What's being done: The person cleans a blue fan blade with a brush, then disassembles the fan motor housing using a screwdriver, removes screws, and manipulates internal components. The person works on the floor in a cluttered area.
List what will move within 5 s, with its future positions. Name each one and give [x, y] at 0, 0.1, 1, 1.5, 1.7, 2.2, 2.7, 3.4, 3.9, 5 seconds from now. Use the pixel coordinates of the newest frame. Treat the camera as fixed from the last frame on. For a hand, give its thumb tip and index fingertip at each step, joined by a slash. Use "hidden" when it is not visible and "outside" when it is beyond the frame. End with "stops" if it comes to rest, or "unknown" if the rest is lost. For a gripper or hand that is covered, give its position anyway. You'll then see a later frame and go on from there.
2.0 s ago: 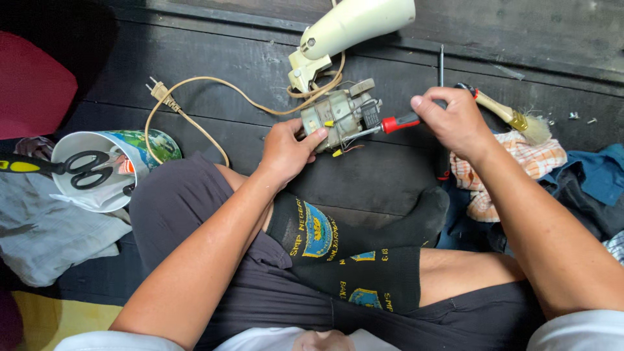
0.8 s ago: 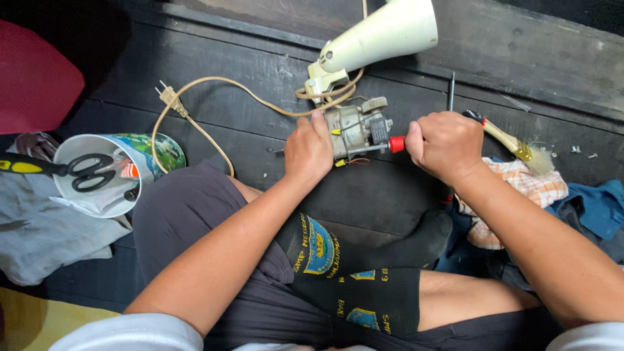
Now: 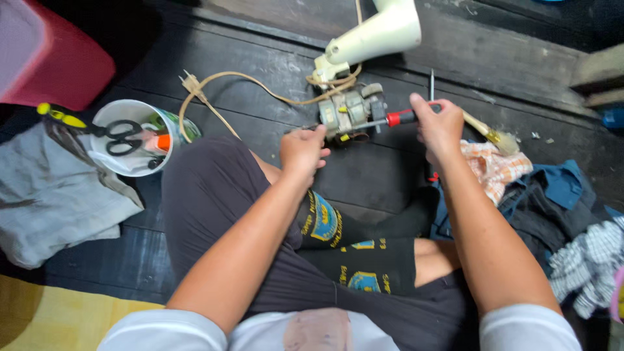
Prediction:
right hand: [416, 98]/[422, 111] [422, 93]/[422, 116] [417, 97]/[422, 93] [417, 109]/[415, 99] [413, 98]/[415, 103] [417, 101]/[420, 98] [420, 97]/[422, 101] [416, 100]/[419, 102] [420, 103]/[421, 94] [420, 96]/[421, 102]

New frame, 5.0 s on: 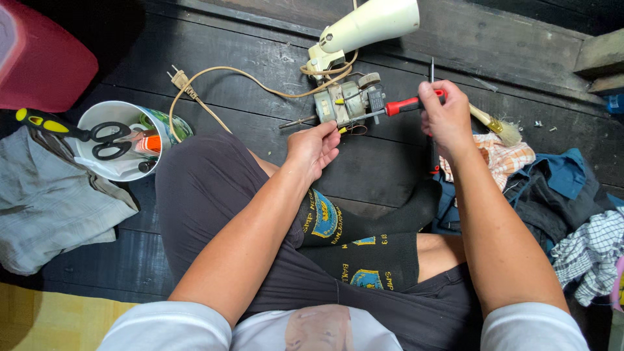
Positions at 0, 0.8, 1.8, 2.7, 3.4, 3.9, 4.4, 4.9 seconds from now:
short red and black screwdriver: [396, 107] [396, 107] [396, 109] [396, 109] [396, 110] [395, 111] [396, 109] [420, 115]
right hand: [422, 88]/[423, 93] [425, 93]/[423, 86] [427, 86]/[421, 97] [424, 97]/[421, 89] [424, 93]/[419, 94] [422, 88]/[420, 97] [424, 99]/[421, 92] [448, 95]/[444, 98]

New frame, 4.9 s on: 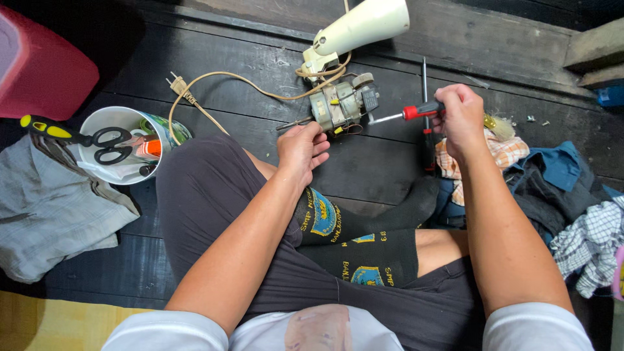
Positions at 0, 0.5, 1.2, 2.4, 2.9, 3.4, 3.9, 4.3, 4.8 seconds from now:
short red and black screwdriver: [413, 112] [381, 151] [378, 168] stops
left hand: [319, 127]/[319, 129] [319, 126]/[325, 125] [323, 124]/[328, 126] [336, 120]/[339, 115] [336, 120]/[339, 113] [334, 118]/[338, 111] [338, 118]/[344, 119] [341, 122]/[345, 118] [343, 125]/[345, 119]
right hand: [440, 93]/[437, 96] [390, 127]/[409, 128] [351, 120]/[360, 119] [364, 114]/[365, 118] [360, 119]/[360, 115] [364, 119]/[362, 114] stops

